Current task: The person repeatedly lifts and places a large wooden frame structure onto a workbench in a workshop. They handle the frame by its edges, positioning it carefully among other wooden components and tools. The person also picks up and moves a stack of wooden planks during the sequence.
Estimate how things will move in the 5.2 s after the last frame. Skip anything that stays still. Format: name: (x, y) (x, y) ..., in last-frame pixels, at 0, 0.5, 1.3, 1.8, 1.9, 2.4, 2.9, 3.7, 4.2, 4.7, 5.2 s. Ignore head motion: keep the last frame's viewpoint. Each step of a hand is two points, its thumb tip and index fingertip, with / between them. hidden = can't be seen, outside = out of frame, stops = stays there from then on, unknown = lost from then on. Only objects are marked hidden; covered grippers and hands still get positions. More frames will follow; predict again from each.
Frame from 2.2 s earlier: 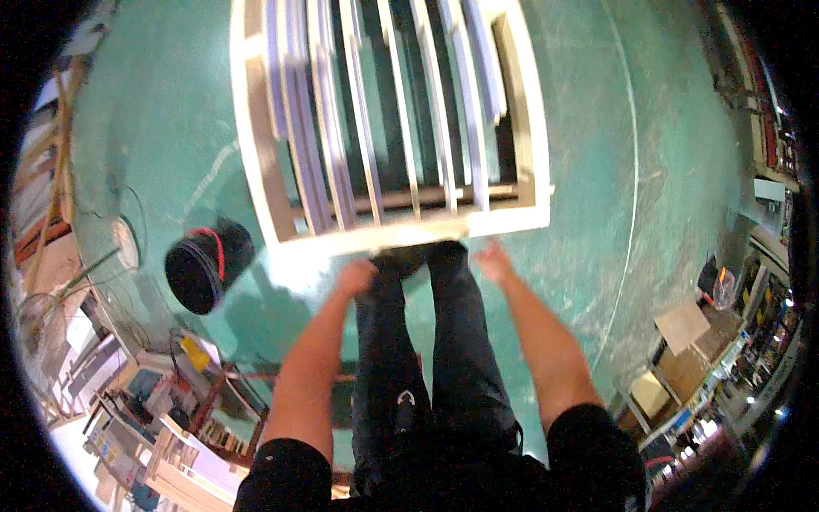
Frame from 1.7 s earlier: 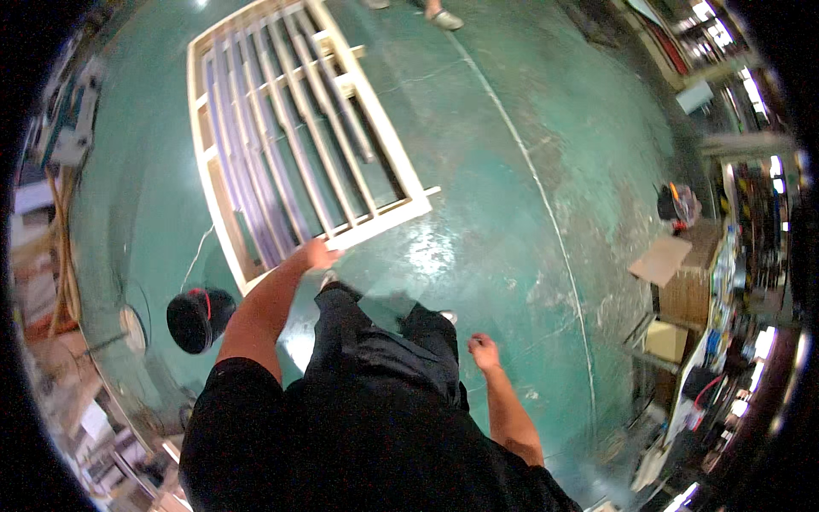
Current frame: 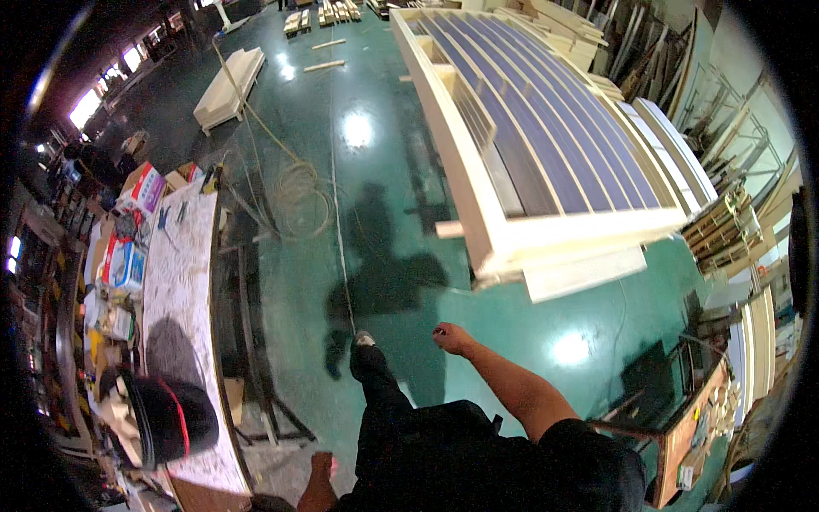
curved slatted wooden frame: (531, 109) (531, 109) (531, 109) (531, 109) (531, 109) (531, 109) (531, 109) (466, 7) (474, 11) (469, 5) outside
left hand: (333, 445)/(337, 449) (314, 205)/(315, 206) (303, 144)/(302, 150) (312, 79)/(311, 82) (314, 84)/(313, 87) (337, 56)/(336, 59) (400, 18)/(401, 18) (493, 22)/(502, 23) (495, 24)/(499, 25) (491, 20)/(495, 20) (465, 14)/(471, 14)
right hand: (433, 339)/(435, 337) (367, 220)/(370, 223) outside outside outside (376, 65)/(381, 67) (395, 25)/(399, 27) (400, 20)/(402, 20) (403, 19)/(404, 20) (398, 17)/(399, 17) (367, 19)/(366, 19)

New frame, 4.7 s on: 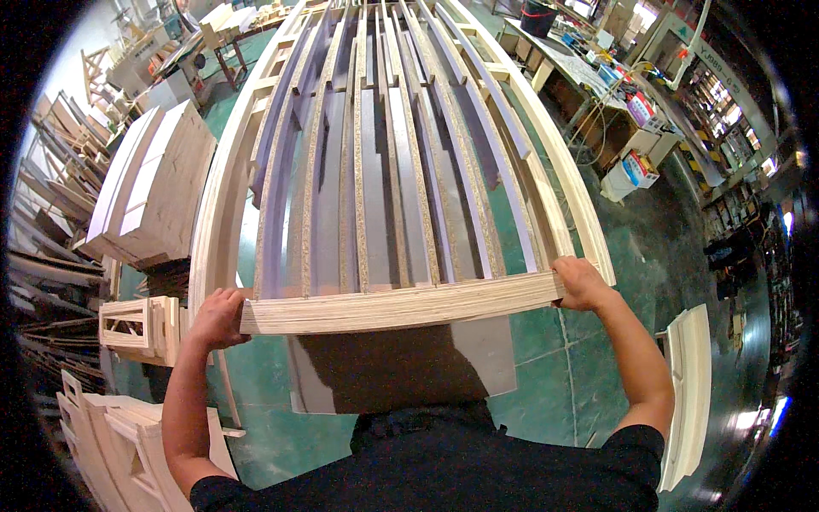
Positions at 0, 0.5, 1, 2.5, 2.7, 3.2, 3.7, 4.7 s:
curved slatted wooden frame: (381, 115) (455, 109) (510, 96) (494, 35) (484, 26) (469, 11) (458, 0) outside
left hand: (246, 338)/(241, 303) (330, 340)/(317, 305) (420, 297)/(410, 260) (464, 89)/(459, 79) (454, 69)/(450, 62) (437, 36)/(434, 30) (427, 17)/(425, 14) (398, 7)/(397, 5)
right hand: (556, 302)/(557, 272) (616, 279)/(616, 253) (645, 255)/(642, 230) (601, 126)/(598, 114) (590, 105)/(586, 94) (557, 71)/(554, 63) (534, 46)/(532, 41) (482, 20)/(481, 17)

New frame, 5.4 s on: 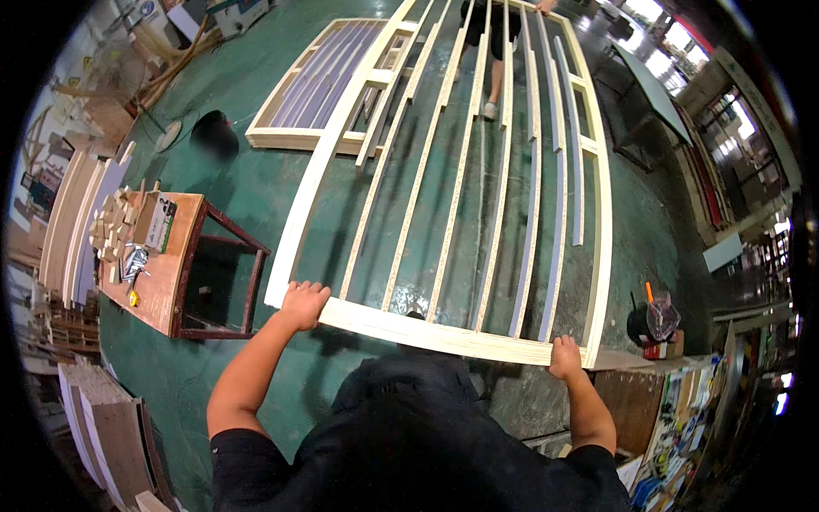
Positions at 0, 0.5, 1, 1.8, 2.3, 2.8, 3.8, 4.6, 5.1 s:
curved slatted wooden frame: (471, 138) (456, 64) (417, 24) (369, 3) (334, 23) (327, 48) (329, 71) (330, 87) (331, 84)
left hand: (317, 317)/(320, 298) (330, 213)/(336, 195) (317, 137)/(327, 124) (279, 95)/(282, 92) (257, 109)/(262, 105) (262, 120)/(266, 117) (270, 134)/(274, 130) (266, 131)/(258, 125) (263, 132)/(255, 125)
right hand: (553, 361)/(557, 348) (549, 269)/(551, 258) (510, 181)/(512, 174) (432, 123)/(433, 119) (387, 125)/(388, 116) (382, 135)/(383, 127) (384, 146)/(384, 140) (418, 154)/(436, 155) (412, 153)/(428, 150)

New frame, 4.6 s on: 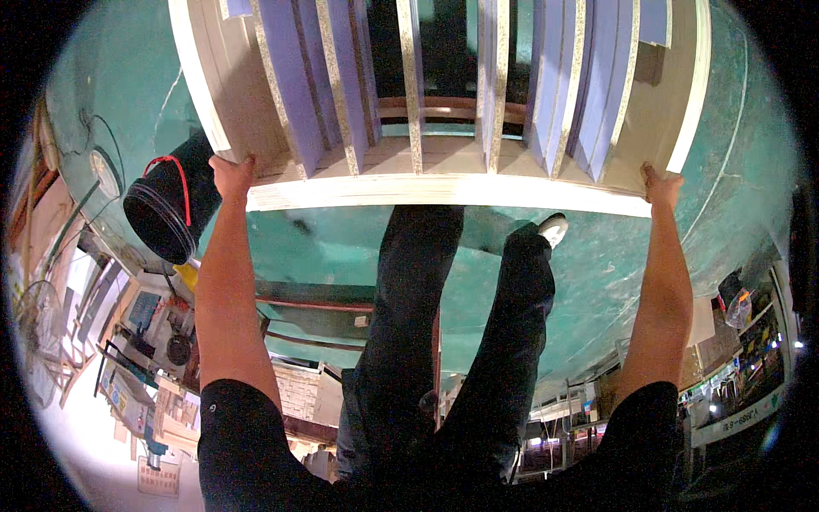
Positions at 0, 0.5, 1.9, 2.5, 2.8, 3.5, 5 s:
curved slatted wooden frame: (442, 51) (459, 60) (442, 64) outside outside hidden hidden
left hand: (252, 157)/(220, 159) (244, 160)/(213, 162) (252, 161)/(227, 159) (480, 245)/(477, 221) (515, 264)/(500, 244) (615, 338)/(610, 333) (562, 421)/(563, 418)
right hand: (644, 164)/(669, 175) (636, 162)/(664, 172) (633, 165)/(659, 173) (483, 240)/(477, 232) (584, 337)/(589, 323) (489, 402)/(483, 399) (533, 413)/(531, 410)

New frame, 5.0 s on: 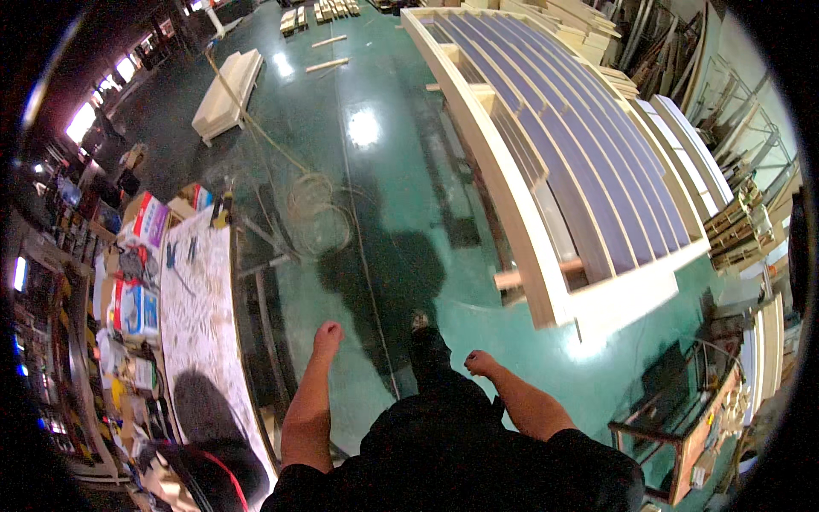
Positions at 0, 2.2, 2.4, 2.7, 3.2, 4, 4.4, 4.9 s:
curved slatted wooden frame: (557, 128) (557, 128) (557, 128) (557, 128) (478, 5) (495, 15) (499, 19) (492, 11)
left hand: (334, 332)/(336, 334) outside outside outside (442, 18)/(441, 20) (505, 25)/(512, 27) (507, 29)/(512, 30) (502, 21)/(507, 22)

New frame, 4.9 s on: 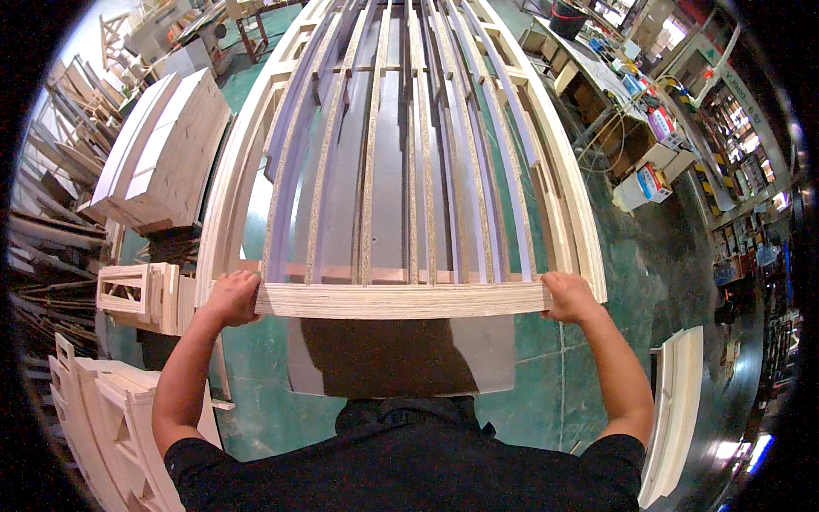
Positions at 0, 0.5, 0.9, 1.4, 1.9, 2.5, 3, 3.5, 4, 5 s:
curved slatted wooden frame: (399, 100) (532, 122) (620, 138) (630, 121) (615, 81) (570, 31) (544, 5) outside outside outside
left hand: (257, 313)/(253, 286) (307, 330)/(302, 298) (401, 324)/(396, 291) (482, 286)/(481, 258) (506, 220)/(503, 196) (493, 126)/(490, 111) (477, 67)/(477, 61) (468, 34)/(466, 29) (451, 9)/(450, 5) outside
right hand: (545, 313)/(546, 282) (594, 303)/(595, 276) (634, 291)/(635, 268) (651, 267)/(651, 246) (647, 223)/(644, 207) (624, 162)/(622, 147) (601, 116)/(594, 105) (578, 76)/(573, 67) (552, 44)/(549, 38) (504, 5)/(503, 2)

